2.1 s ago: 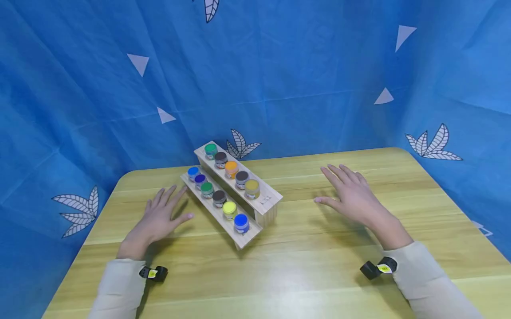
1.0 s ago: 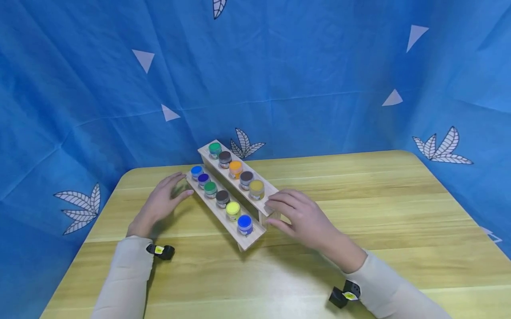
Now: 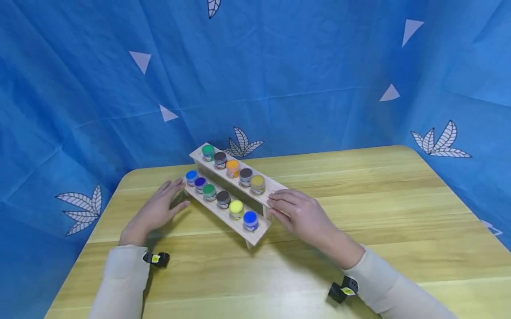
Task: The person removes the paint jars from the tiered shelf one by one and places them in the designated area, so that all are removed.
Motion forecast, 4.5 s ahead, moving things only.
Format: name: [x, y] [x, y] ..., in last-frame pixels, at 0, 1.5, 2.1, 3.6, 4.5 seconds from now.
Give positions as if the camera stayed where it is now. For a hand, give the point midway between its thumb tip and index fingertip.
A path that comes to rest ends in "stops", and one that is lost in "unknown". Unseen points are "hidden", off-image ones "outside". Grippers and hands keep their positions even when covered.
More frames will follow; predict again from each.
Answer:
ochre paint jar: [258, 184] [258, 184] [258, 184] [258, 184] [241, 173]
left hand: [190, 192] [176, 226] [175, 229] [179, 223] [179, 222]
right hand: [269, 208] [274, 182] [272, 176] [268, 175] [254, 168]

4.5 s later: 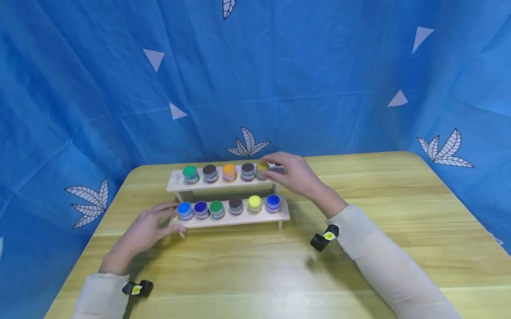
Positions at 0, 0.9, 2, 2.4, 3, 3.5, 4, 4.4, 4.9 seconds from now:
ochre paint jar: [263, 170] [276, 169] [300, 175] [300, 181] [299, 192] [297, 194] [296, 194] [295, 191] [295, 189]
right hand: [262, 167] [275, 166] [298, 172] [299, 178] [298, 188] [296, 190] [295, 190] [294, 187] [296, 179]

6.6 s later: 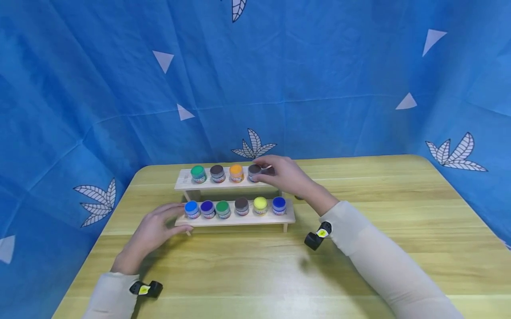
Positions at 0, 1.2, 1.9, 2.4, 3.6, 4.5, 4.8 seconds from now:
dark brown paint jar: [255, 174] [286, 169] [310, 170] [316, 181] [315, 191] stops
right hand: [254, 171] [286, 166] [310, 168] [314, 178] [315, 188] [313, 174] [306, 168]

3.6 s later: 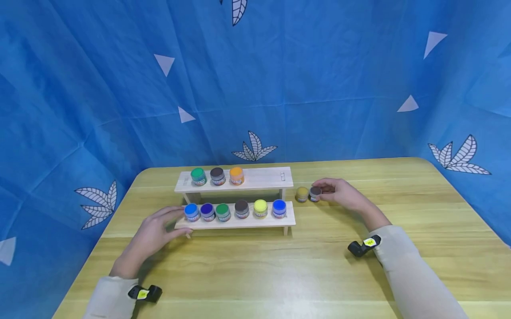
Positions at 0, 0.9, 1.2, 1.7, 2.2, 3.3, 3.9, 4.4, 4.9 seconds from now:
orange paint jar: [236, 175] [236, 175] [236, 175] [236, 175] [236, 175] [237, 176] [242, 176] [255, 173] [275, 171]
right hand: [316, 191] [314, 177] [306, 171] [282, 168] [258, 170] [234, 174] [238, 176] [252, 174] [273, 169]

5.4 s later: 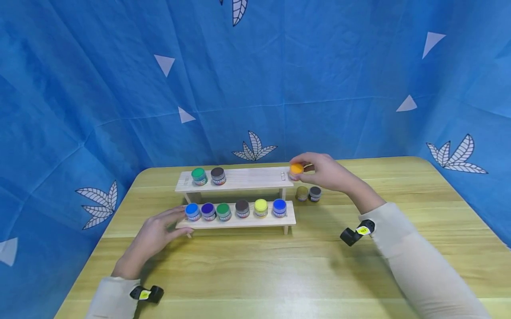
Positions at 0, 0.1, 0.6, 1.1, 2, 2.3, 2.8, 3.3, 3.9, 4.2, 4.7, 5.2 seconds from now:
orange paint jar: [296, 171] [300, 171] [315, 175] [326, 181] [328, 193] stops
right hand: [294, 171] [297, 171] [313, 174] [324, 179] [326, 190] [325, 191] [326, 186] [317, 176] [294, 170] [279, 169] [255, 172] [235, 172]

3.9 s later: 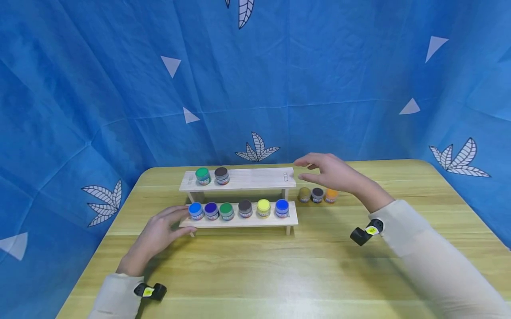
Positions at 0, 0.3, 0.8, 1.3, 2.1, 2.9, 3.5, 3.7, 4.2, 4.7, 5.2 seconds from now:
dark brown paint jar: [221, 175] [221, 175] [221, 175] [221, 175] [221, 175] [221, 173] [231, 170] [235, 168] [249, 165] [264, 163] [285, 163]
right hand: [297, 171] [283, 170] [258, 173] [239, 172] [223, 170] [218, 172] [227, 169] [231, 167] [243, 163] [260, 161] [282, 161]

